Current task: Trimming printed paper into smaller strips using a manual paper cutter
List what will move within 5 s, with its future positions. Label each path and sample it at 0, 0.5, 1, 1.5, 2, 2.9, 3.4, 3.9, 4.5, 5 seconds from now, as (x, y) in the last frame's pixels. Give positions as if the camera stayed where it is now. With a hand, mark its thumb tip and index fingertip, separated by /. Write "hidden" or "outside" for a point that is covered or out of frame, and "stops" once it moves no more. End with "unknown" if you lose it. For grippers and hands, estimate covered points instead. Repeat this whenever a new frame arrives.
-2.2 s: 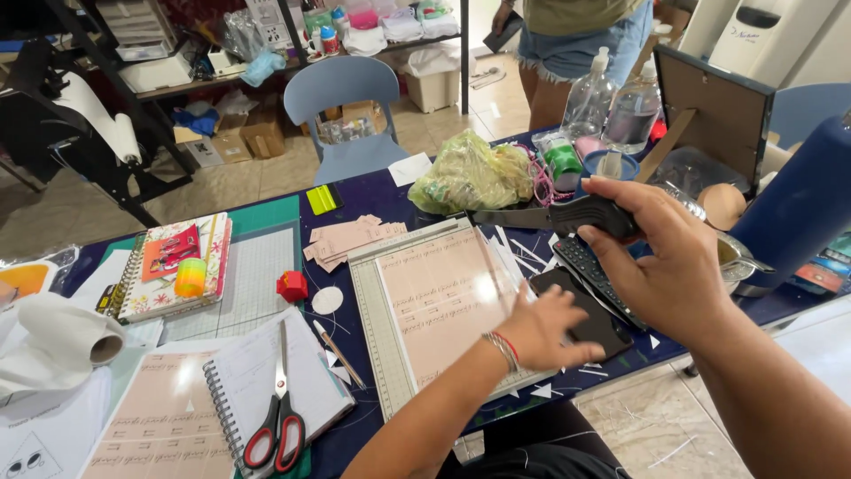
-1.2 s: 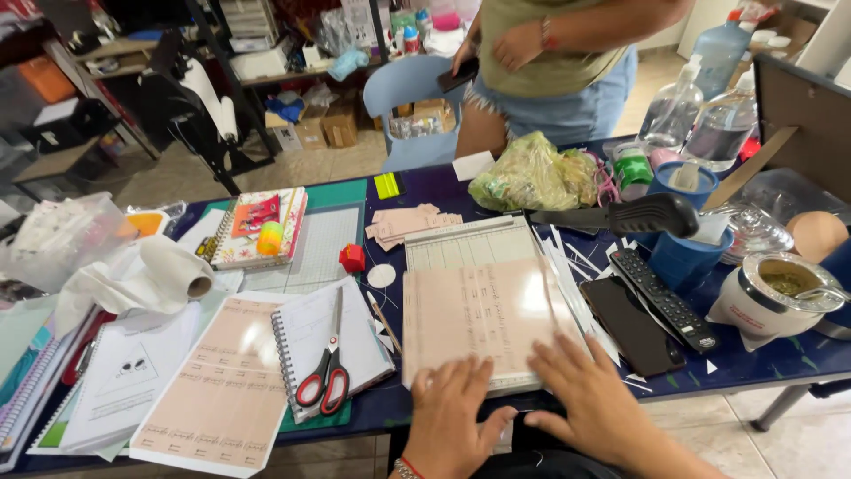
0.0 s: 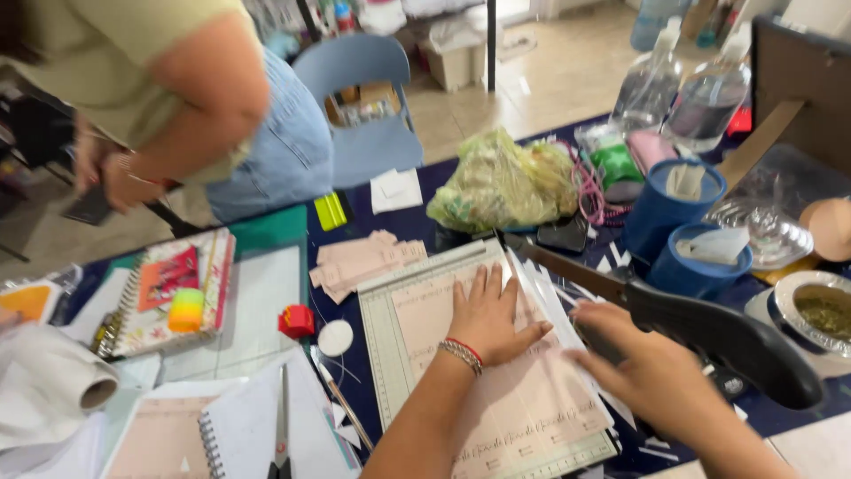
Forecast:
paper cutter blade arm with black handle: (645, 303) (644, 324) (639, 349) (637, 355) (635, 360) (639, 369) (636, 373) (636, 374) (634, 375) (633, 368)
left hand: (550, 322)/(514, 274) (562, 353)/(521, 275) (560, 351)/(519, 273) (559, 350)/(517, 273) (557, 351)/(516, 273) (557, 352)/(516, 276) (600, 410)/(602, 371) (589, 414)/(595, 390) (572, 376)/(535, 307) (568, 393)/(518, 294)
right hand: (572, 360)/(579, 305) (685, 390)/(742, 327) (680, 404)/(718, 368) (683, 404)/(720, 375) (682, 413)/(718, 385) (684, 436)/(729, 404) (671, 438)/(709, 401) (667, 438)/(700, 398) (670, 433)/(702, 396) (673, 431)/(707, 389)

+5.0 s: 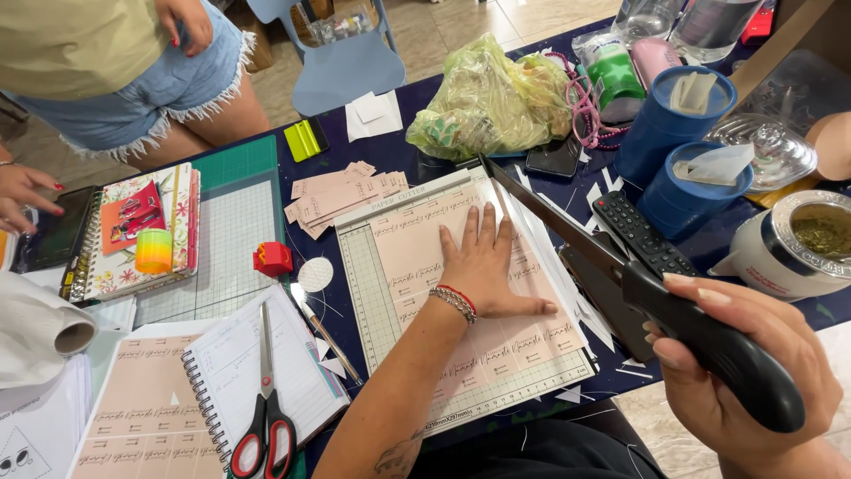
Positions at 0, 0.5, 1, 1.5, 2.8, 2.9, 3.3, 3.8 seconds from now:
paper cutter blade arm with black handle: (630, 279) (632, 275) (632, 279) (632, 278) (641, 276) (640, 276) (644, 278) (580, 316)
right hand: (664, 343)/(705, 300) (668, 332)/(711, 287) (665, 339)/(708, 296) (664, 337)/(707, 295) (669, 342)/(713, 298) (669, 341)/(714, 298) (672, 345)/(716, 301) (621, 435)/(644, 426)

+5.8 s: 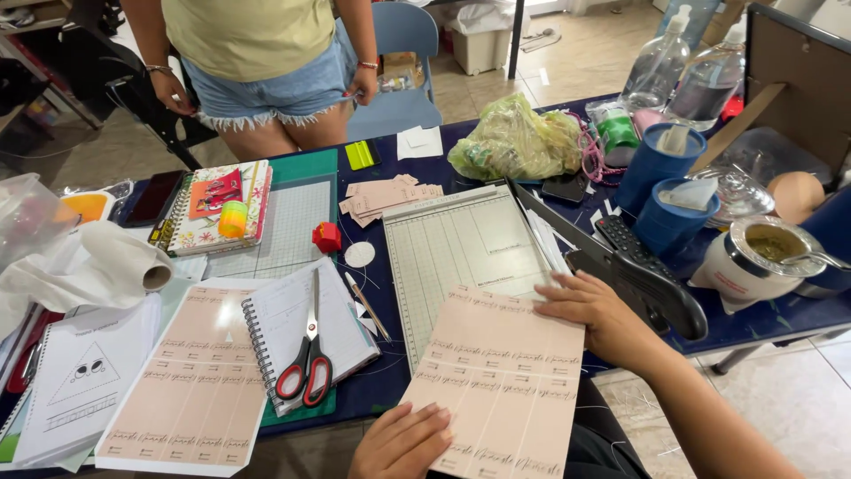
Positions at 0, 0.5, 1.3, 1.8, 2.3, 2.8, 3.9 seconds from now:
pink printed paper sheet: (495, 383) (488, 387) (477, 392) (494, 321) (471, 291) (471, 291) (461, 285)
right hand: (555, 329)/(534, 308) (670, 344)/(673, 336) (539, 370)/(516, 400) (509, 370)/(483, 393) (555, 461)/(535, 465) outside (647, 338)/(683, 287)

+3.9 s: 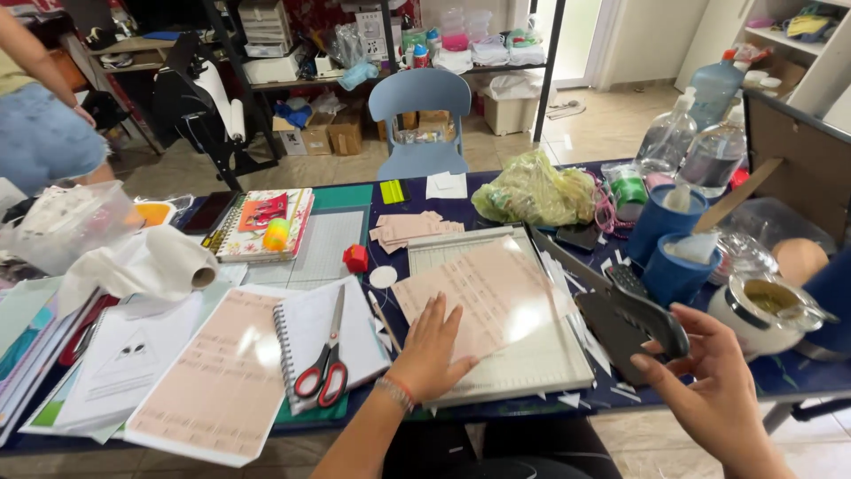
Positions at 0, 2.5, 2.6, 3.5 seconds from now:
pink printed paper sheet: (472, 301) (551, 264) (550, 267) (544, 269)
paper cutter blade arm with black handle: (614, 295) (598, 306) (597, 303) (583, 267)
left hand: (476, 358)/(456, 305) (558, 302)/(531, 248) stops
right hand: (639, 363)/(673, 318) (669, 388)/(648, 362) unknown

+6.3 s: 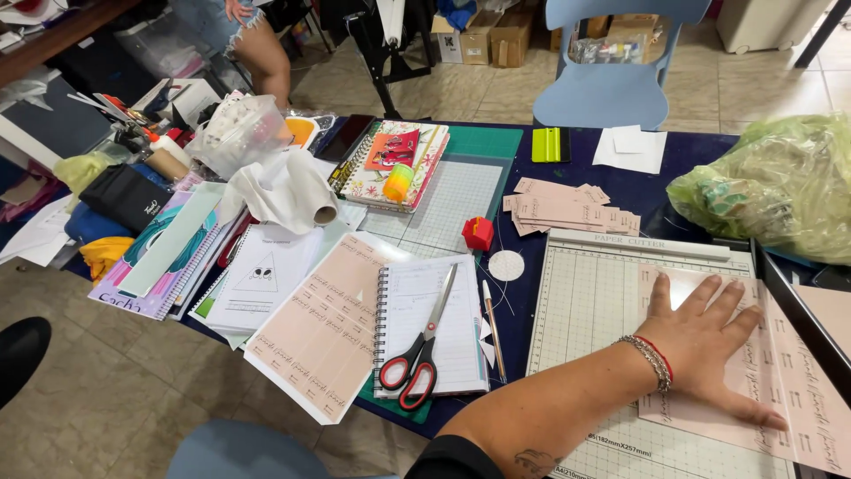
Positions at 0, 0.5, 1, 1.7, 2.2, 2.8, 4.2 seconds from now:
pink printed paper sheet: (758, 366) (774, 367) (804, 377) (792, 379) (788, 379) (789, 379) (803, 384)
left hand: (778, 426)/(759, 307) (782, 425)/(763, 305) (787, 438)/(770, 312) (795, 449)/(770, 310) stops

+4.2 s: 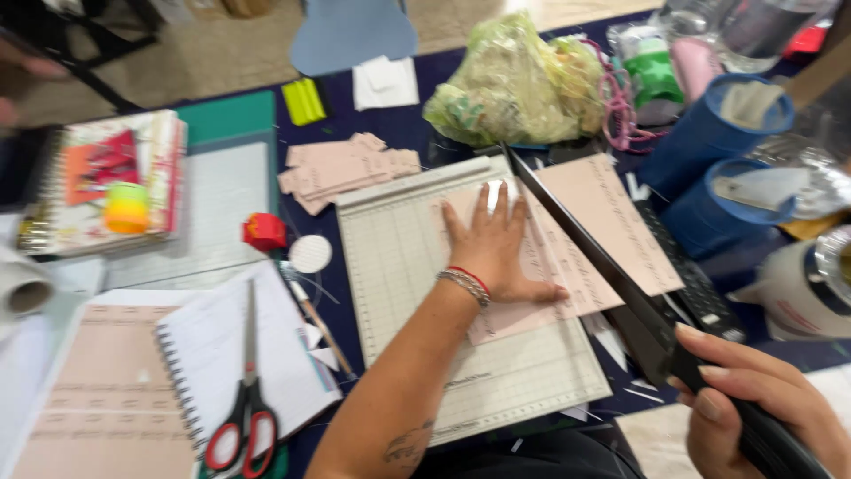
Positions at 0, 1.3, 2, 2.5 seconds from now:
paper cutter blade arm with black handle: (638, 303) (623, 286) stops
right hand: (710, 390)/(709, 374) (682, 364)/(685, 352) (684, 360)/(686, 350) (686, 357)/(684, 349)

